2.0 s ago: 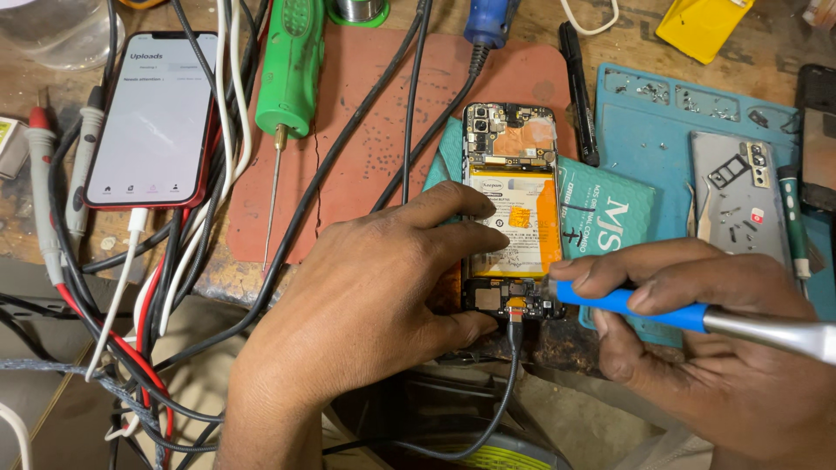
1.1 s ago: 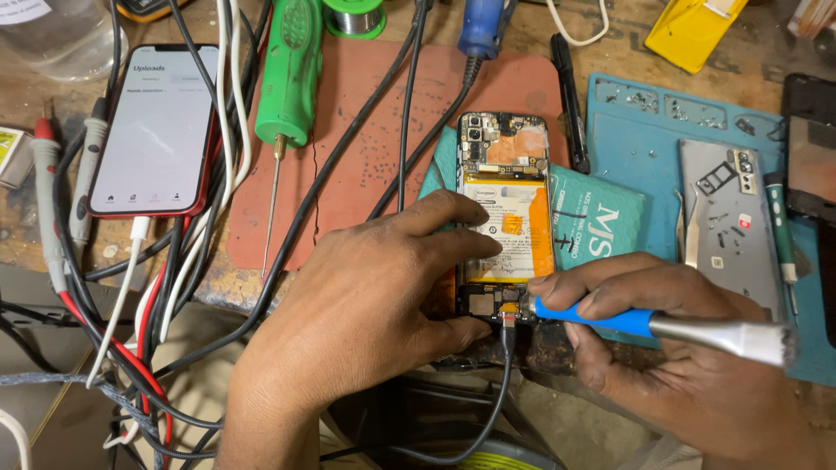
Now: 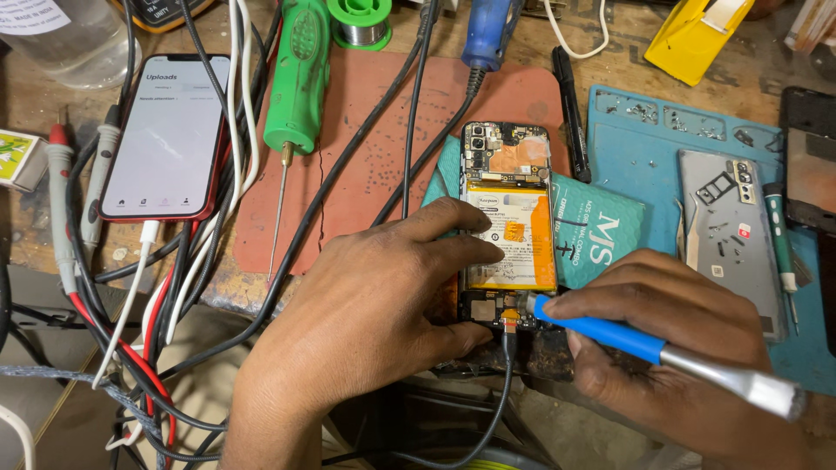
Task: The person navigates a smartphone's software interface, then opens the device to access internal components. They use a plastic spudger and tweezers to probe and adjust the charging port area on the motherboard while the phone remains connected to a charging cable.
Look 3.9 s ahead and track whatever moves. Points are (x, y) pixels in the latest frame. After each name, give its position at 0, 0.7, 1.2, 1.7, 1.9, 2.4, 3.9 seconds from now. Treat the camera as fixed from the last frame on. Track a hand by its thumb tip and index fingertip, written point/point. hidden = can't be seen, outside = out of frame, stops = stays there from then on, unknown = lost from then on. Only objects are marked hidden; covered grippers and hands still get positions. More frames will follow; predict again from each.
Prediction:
blue-handled metal brush: (661, 352) (668, 346) (670, 354) (663, 342) (664, 338) (658, 329) (647, 350)
right hand: (568, 362)/(562, 312) (562, 358)/(559, 303) (563, 362)/(554, 312) (563, 367)/(558, 307) (561, 355)/(560, 300) (562, 343)/(556, 297) (548, 369)/(543, 321)

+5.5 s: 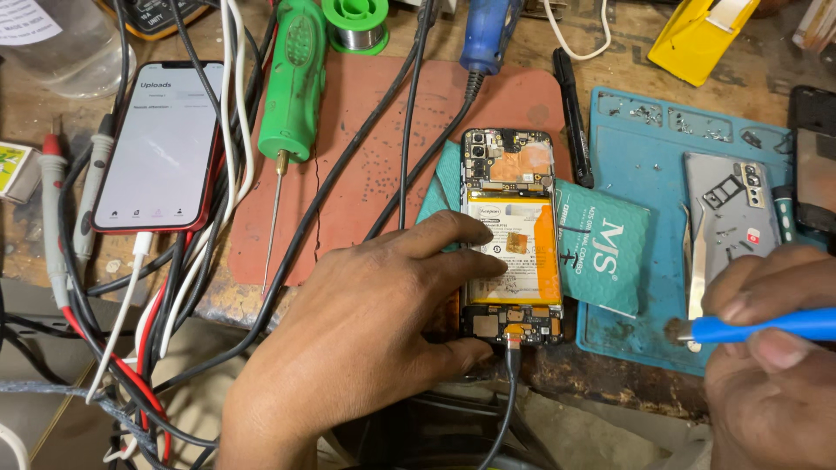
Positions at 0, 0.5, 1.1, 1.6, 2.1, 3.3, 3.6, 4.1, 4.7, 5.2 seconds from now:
curved metal tweezers: (698, 272) (698, 272) (698, 272) (698, 272) (698, 272) (764, 317) (782, 329) (651, 387) (651, 385) (619, 400)
opened smartphone with exposed battery: (511, 235) (514, 262) (496, 254) (489, 243) (490, 241) (497, 239) (501, 241) stops
left hand: (481, 357)/(491, 269) (477, 340)/(498, 294) (454, 378)/(468, 291) (446, 364)/(460, 279) (451, 361)/(463, 277) (461, 362)/(470, 275) (464, 362)/(476, 275) stops

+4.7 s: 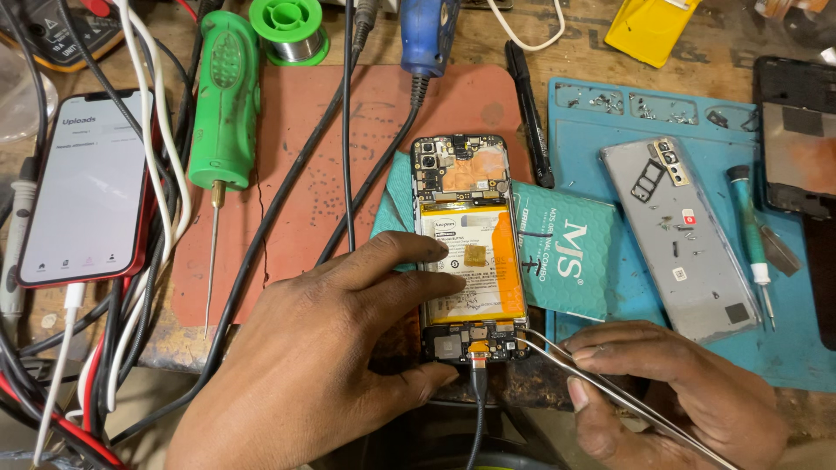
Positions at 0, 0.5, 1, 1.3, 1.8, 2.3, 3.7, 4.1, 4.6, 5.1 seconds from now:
curved metal tweezers: (624, 397) (601, 407) (589, 404) (616, 374) (568, 388) (568, 392) (563, 380) stops
right hand: (568, 380)/(585, 348) (559, 402)/(575, 368) (552, 399)/(572, 361) (601, 401)/(614, 382) (469, 426)/(538, 427) (485, 413)/(539, 415) (494, 413)/(537, 404) (491, 407)/(537, 398) (487, 407)/(530, 397) (492, 407)/(537, 401)

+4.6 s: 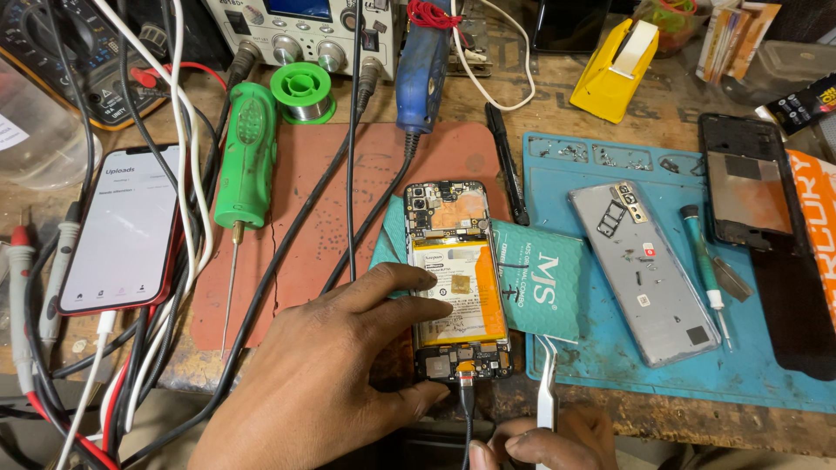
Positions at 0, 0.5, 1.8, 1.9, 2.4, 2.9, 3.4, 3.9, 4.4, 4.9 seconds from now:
curved metal tweezers: (546, 406) (550, 405) (799, 346) (800, 346) (759, 305) (776, 328) (796, 356) hidden hidden hidden
green precision screwdriver: (705, 266) (705, 266) (705, 266) (705, 266) (705, 266) (698, 256) (785, 275) (534, 298) (539, 317) (563, 350)
left hand: (435, 399)/(435, 310) (435, 397)/(438, 312) (426, 398)/(426, 315) (427, 396)/(428, 313) (432, 400)/(433, 312) (440, 400)/(442, 315) (446, 397)/(448, 311) (451, 396)/(452, 312) stops
right hand: (483, 441)/(526, 429) (488, 439)/(531, 431) (776, 364)/(807, 353) (776, 367)/(803, 360) (749, 305)/(760, 304) (722, 279)/(733, 259) (781, 251)/(759, 237) (578, 329)/(713, 271) (582, 351)/(694, 262) (578, 408)/(553, 343)

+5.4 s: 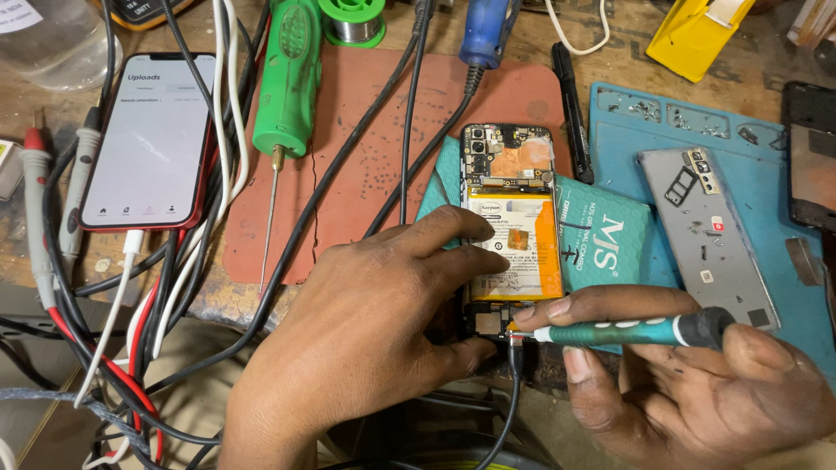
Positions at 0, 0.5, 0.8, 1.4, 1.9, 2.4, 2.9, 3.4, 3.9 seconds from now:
green precision screwdriver: (620, 333) (605, 314) (598, 298) (598, 287) (592, 284) (597, 282) (601, 282) (615, 268) hidden
opened smartphone with exposed battery: (512, 232) (516, 219) stops
left hand: (483, 356)/(494, 268) (480, 338)/(486, 252) (480, 338)/(484, 256) (480, 337)/(486, 255) (481, 338)/(485, 256) (480, 337)/(485, 255) (480, 338)/(483, 257) stops
right hand: (635, 350)/(563, 314) (600, 361)/(592, 278) (580, 338)/(625, 252) (566, 324)/(674, 222) (567, 322)/(658, 233) (580, 312)/(679, 205) (562, 300)/(668, 196) (596, 319)/(653, 223) unknown

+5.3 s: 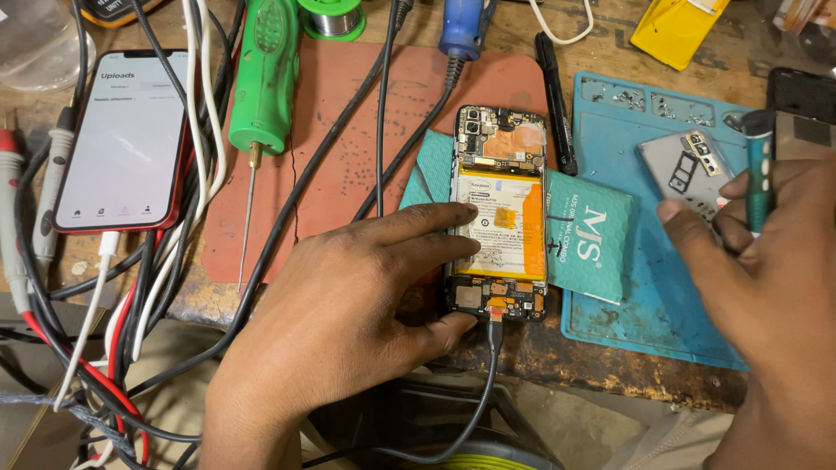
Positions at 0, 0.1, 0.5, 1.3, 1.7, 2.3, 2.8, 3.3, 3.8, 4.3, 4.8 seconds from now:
green precision screwdriver: (759, 189) (790, 178) (681, 260) (610, 299) (604, 293) (609, 276) (604, 273) (598, 264) (627, 257) (597, 281) (602, 276)
gray phone back cover: (705, 196) (702, 214) stops
left hand: (461, 332)/(465, 252) (460, 331)/(464, 253) (470, 341)/(470, 244) (474, 350)/(473, 239) (474, 351)/(473, 239) (489, 370)/(468, 323) (474, 400)/(513, 349) (474, 395)/(506, 349) (475, 395)/(507, 345) (477, 391)/(509, 347) (478, 389)/(506, 345)
right hand: (690, 221)/(741, 213) (717, 213)/(736, 215) (628, 299)/(638, 253) (575, 321)/(619, 241) (582, 313)/(683, 232) (592, 306)/(690, 203) (589, 308)/(690, 207) (580, 302)/(684, 208) (607, 299)/(739, 178) (563, 306)/(626, 231) (588, 310)/(701, 212)

